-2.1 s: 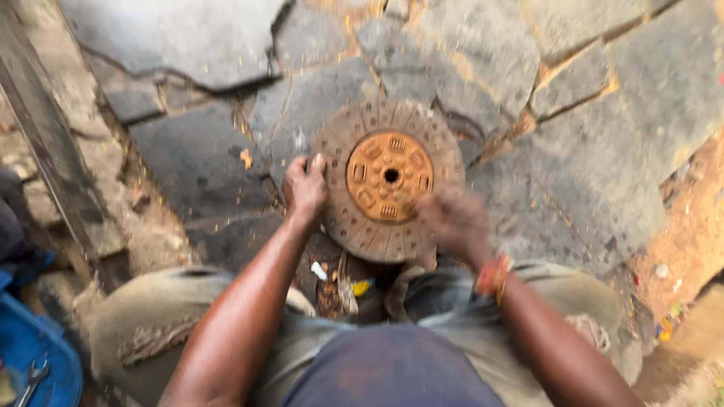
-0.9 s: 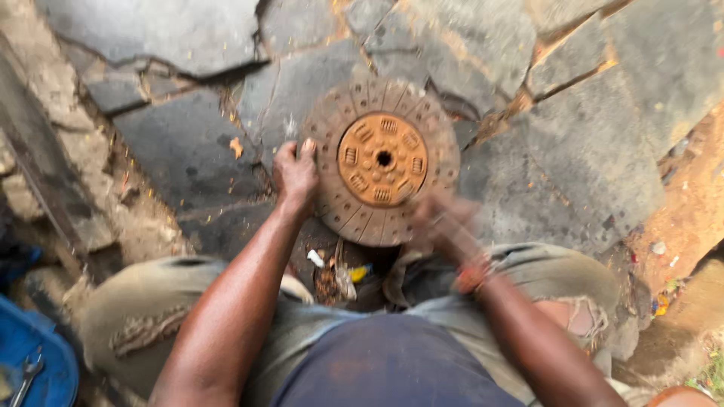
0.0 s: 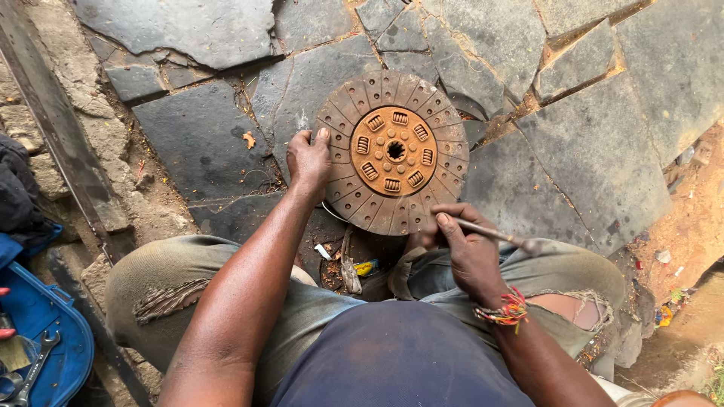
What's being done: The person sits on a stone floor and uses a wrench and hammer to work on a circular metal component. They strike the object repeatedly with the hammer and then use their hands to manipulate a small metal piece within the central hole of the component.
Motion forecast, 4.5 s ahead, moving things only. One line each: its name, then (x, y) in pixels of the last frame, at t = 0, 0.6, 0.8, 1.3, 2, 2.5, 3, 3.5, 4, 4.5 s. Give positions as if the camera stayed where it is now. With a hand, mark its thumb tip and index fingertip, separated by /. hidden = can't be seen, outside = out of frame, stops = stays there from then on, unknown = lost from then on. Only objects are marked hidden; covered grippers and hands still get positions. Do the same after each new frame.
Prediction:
rusty clutch disc: (394, 153) (396, 161) (389, 162) (394, 162) (392, 162) (390, 168) (389, 166) (391, 152) (392, 152) (396, 163)
long metal wrench: (484, 232) (423, 244) (448, 196) (505, 172) (523, 173) (525, 193) (514, 204) (503, 216) hidden hidden
small tangled wire piece: hidden (401, 181) (430, 165) (439, 157) hidden hidden hidden hidden hidden hidden
left hand: (324, 130)/(324, 137) (328, 137)/(323, 142) (327, 131)/(316, 134) (335, 132)/(325, 134) (326, 135)/(317, 142) (325, 135)/(313, 139) (326, 136)/(321, 143) (321, 148)/(318, 154) (328, 160)/(324, 166) (331, 164)/(328, 173)
right hand: (435, 225)/(427, 212) (423, 236)/(415, 223) (450, 214)/(453, 192) (466, 162)/(459, 155) (464, 173)/(460, 171) (454, 186)/(457, 192) (441, 204)/(441, 210) (434, 199)/(439, 201) (424, 197)/(428, 198) (438, 194)/(441, 194)

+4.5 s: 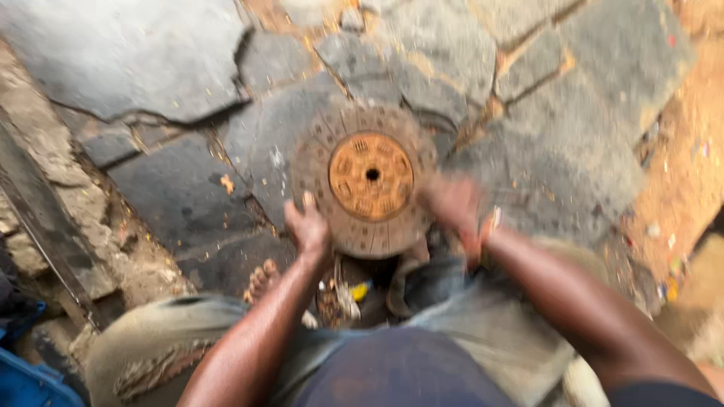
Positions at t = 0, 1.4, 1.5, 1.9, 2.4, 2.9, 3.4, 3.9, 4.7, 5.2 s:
long metal wrench: hidden hidden (466, 226) (449, 178) (451, 214) (467, 204) (483, 194) (456, 214) (439, 225) (471, 194)
small tangled wire piece: hidden hidden (388, 218) hidden hidden hidden hidden hidden (372, 222) (413, 167)
left hand: (307, 192)/(306, 201) (356, 240)/(356, 243) (361, 238)/(361, 244) (361, 241)/(359, 247) (306, 176)/(305, 178) (319, 204)/(319, 207) (314, 194)/(311, 198) (302, 180)/(299, 183) (321, 203)/(311, 210) (300, 168)/(301, 170)
right hand: (416, 201)/(419, 200) (411, 203)/(417, 205) (406, 208)/(414, 212) (418, 181)/(424, 185) (402, 209)/(401, 211) (408, 194)/(407, 196) (420, 188)/(419, 191) (404, 207)/(403, 209) (399, 208)/(400, 210) (410, 186)/(415, 191)

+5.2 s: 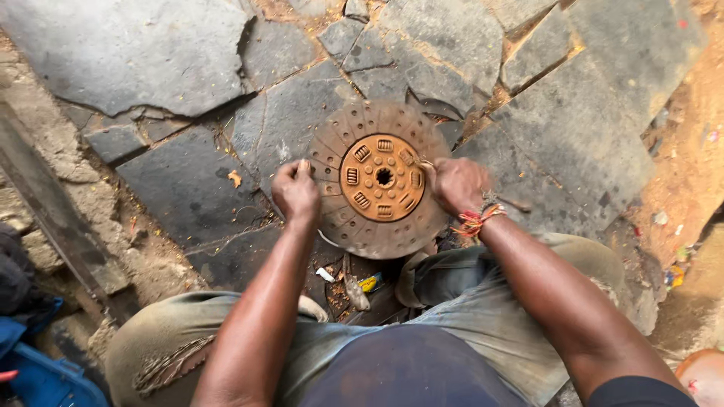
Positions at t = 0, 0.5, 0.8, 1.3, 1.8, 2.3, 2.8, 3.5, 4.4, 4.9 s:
rusty clutch disc: (381, 179) (385, 176) (376, 175) (386, 174) (378, 186) (381, 192) (387, 211) (351, 194) (372, 208) (372, 208)
long metal wrench: (477, 189) (461, 193) (451, 195) (465, 173) (455, 154) (451, 191) (476, 182) (432, 164) (398, 250) (391, 253)
small tangled wire piece: (420, 162) hidden hidden hidden hidden (451, 164) (446, 154) (439, 140) (377, 188) (383, 191)
left hand: (306, 164)/(308, 166) (321, 164)/(319, 170) (318, 195)/(313, 200) (321, 177)/(314, 182) (309, 176)/(305, 179) (301, 161)/(304, 175) (220, 150)/(259, 131) (275, 169)/(272, 167) (377, 203)/(371, 172) (378, 205)/(376, 176)
right hand: (416, 181)/(422, 186) (406, 195)/(413, 203) (404, 175)/(400, 184) (389, 191)/(386, 194) (444, 152)/(453, 144) (446, 169)/(442, 188) (491, 164)/(469, 174) (424, 141)/(409, 147) (362, 223)/(362, 236) (394, 210)/(385, 237)

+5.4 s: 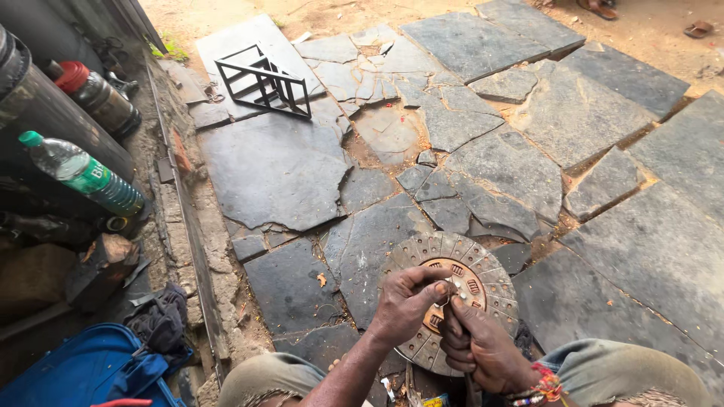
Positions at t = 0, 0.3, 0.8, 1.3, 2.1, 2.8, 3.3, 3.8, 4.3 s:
long metal wrench: (464, 350) (474, 367) (438, 307) (436, 312) (430, 306) (434, 311) (448, 319) (437, 320) (446, 318)
small tangled wire piece: (450, 286) (450, 294) (427, 266) (422, 259) (418, 275) (423, 283) (427, 270) stops
left hand: (443, 287)/(448, 273) (440, 301)/(448, 270) (414, 268)/(416, 261) (412, 260)/(412, 257) (410, 267)/(412, 266) (413, 271)/(417, 273) (412, 265)/(417, 261) (414, 263)/(416, 257) (411, 265)/(416, 263)
right hand: (459, 299)/(460, 329) (464, 294)/(467, 329) (429, 275)/(423, 282) (428, 269)/(421, 285) (422, 293)/(423, 306) (431, 303)/(432, 316) (433, 278)/(428, 294) stops

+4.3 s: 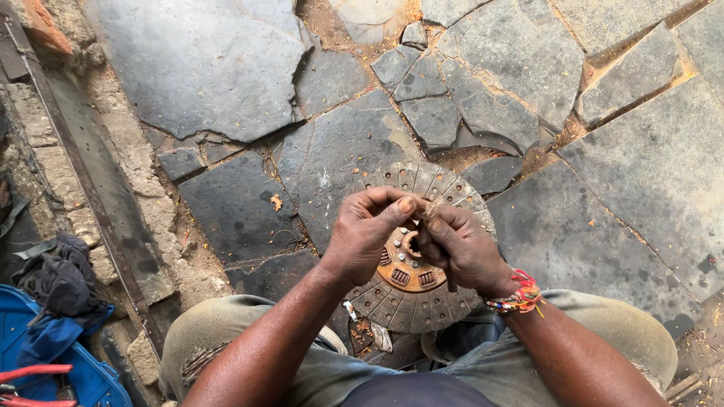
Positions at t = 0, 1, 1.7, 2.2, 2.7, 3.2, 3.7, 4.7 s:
small tangled wire piece: (425, 209) (429, 210) (420, 218) (421, 215) (428, 215) (437, 214) (423, 216) (441, 227)
left hand: (412, 208)/(418, 202) (418, 210)/(413, 197) (410, 218)/(408, 220) (410, 215)/(414, 204) (401, 196)/(397, 199) (419, 211)/(427, 202) (424, 225)/(417, 210) (436, 245)/(423, 234)
right hand: (434, 219)/(429, 241) (421, 220)/(418, 227) (421, 235)/(417, 239) (424, 228)/(419, 221) (428, 216)/(426, 209) (428, 221)/(425, 217) (433, 228)/(429, 201) (462, 231)/(453, 223)

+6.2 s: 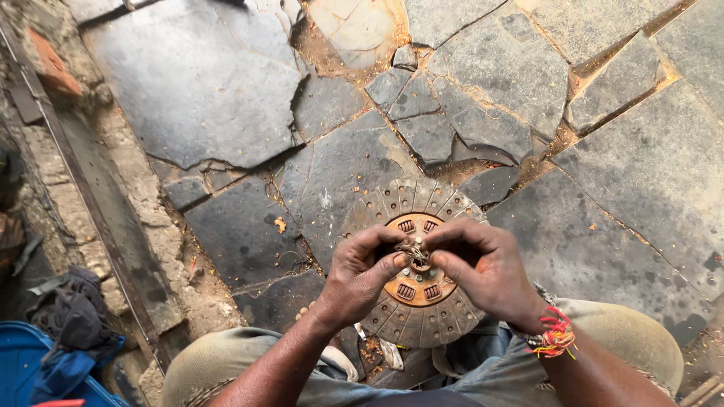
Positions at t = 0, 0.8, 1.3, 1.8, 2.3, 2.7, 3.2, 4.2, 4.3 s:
small tangled wire piece: (414, 250) (423, 264) (416, 262) (421, 257) (418, 257) (428, 259) (418, 253) (422, 254) (424, 259)
left hand: (405, 259)/(409, 244) (411, 272)/(413, 262) (408, 269)/(408, 261) (410, 269)/(418, 259) (409, 266)/(413, 258) (416, 263)/(415, 257) (407, 264)/(409, 258) (416, 265)/(418, 258) (416, 264)/(419, 257)
right hand: (435, 258)/(427, 241) (444, 259)/(437, 255) (442, 270)/(435, 253) (437, 264)/(437, 258) (433, 264)/(432, 247) (441, 241)/(441, 241) (445, 250)/(434, 235) (431, 260)/(436, 253) (431, 255)/(435, 247)

